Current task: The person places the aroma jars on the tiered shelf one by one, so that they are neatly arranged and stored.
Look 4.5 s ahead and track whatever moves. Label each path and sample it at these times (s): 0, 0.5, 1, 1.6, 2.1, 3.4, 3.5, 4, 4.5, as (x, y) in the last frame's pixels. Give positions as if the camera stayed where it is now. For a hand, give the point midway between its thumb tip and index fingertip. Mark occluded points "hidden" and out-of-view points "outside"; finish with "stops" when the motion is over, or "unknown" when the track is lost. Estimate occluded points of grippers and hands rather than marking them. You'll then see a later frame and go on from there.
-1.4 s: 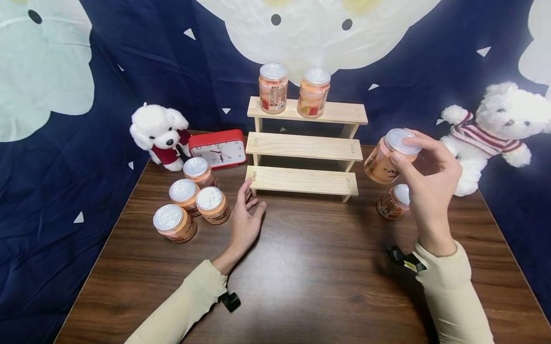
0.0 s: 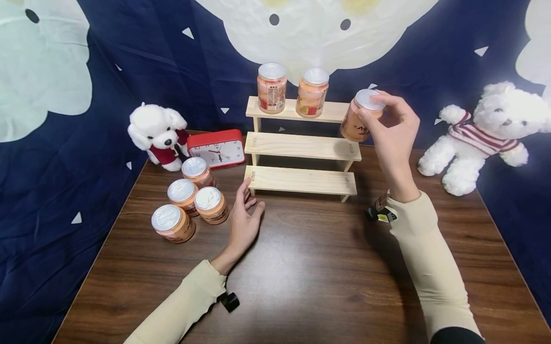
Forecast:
orange jar with silver lid: (362, 116) (360, 107) (358, 104) (355, 99) stops
right hand: (359, 104) (356, 94) (354, 89) (347, 83) (349, 85) (366, 88) (368, 90) (373, 102) (381, 117)

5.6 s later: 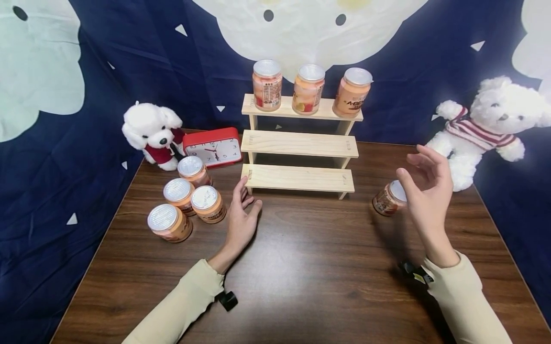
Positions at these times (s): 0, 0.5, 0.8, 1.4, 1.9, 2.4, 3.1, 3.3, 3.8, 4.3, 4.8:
orange jar with silver lid: (391, 198) (391, 198) (391, 198) (391, 197) (392, 198) (391, 198) (391, 186) (388, 181) (375, 169) (363, 154) (352, 146)
right hand: (403, 158) (408, 174) (401, 182) (392, 191) (389, 192) (389, 192) (391, 180) (389, 174) (376, 161) (363, 143) (348, 135)

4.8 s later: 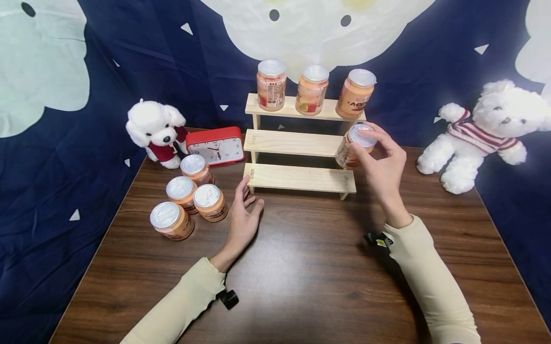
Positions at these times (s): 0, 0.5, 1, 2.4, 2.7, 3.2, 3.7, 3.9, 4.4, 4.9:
orange jar with silver lid: (356, 146) (349, 143) (348, 136) stops
left hand: (247, 188) (248, 188) (247, 188) (248, 188) (247, 188) (248, 188) (248, 189) (248, 188) (249, 190) (250, 209)
right hand: (351, 136) (343, 129) (344, 123) (357, 132) (357, 146) (351, 168) (344, 183) stops

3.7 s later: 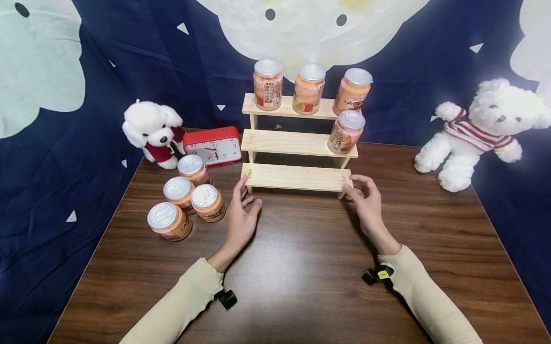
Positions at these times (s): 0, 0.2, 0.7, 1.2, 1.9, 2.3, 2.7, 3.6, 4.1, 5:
left hand: (245, 189) (246, 188) (246, 190) (247, 209) (255, 216) (225, 208) (187, 200) (162, 212) (159, 217) (152, 216)

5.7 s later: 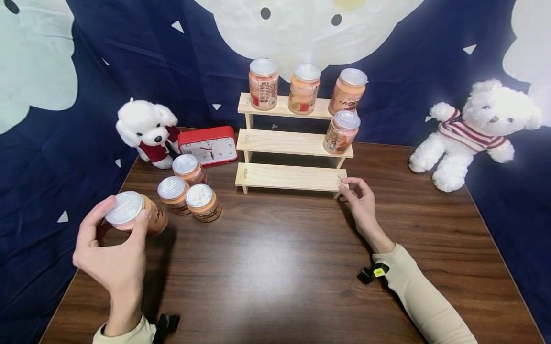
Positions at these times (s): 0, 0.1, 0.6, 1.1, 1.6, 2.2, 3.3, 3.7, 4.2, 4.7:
orange jar with silver lid: (136, 213) (137, 212) (158, 204) (187, 190) (235, 188) (270, 181) (282, 145) (283, 142) (290, 137) (290, 135)
left hand: (119, 204) (120, 202) (143, 192) (175, 179) (231, 178) (267, 169) (281, 132) (282, 127) (289, 125) (287, 128)

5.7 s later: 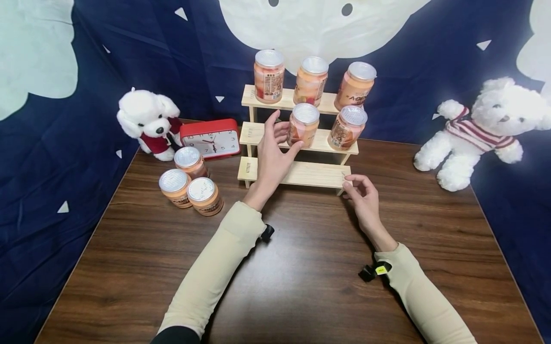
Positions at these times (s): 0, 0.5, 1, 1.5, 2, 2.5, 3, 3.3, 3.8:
left hand: (284, 125) (282, 128) (282, 129) (280, 133) (278, 144) (275, 159) (262, 164) (251, 164) (237, 166)

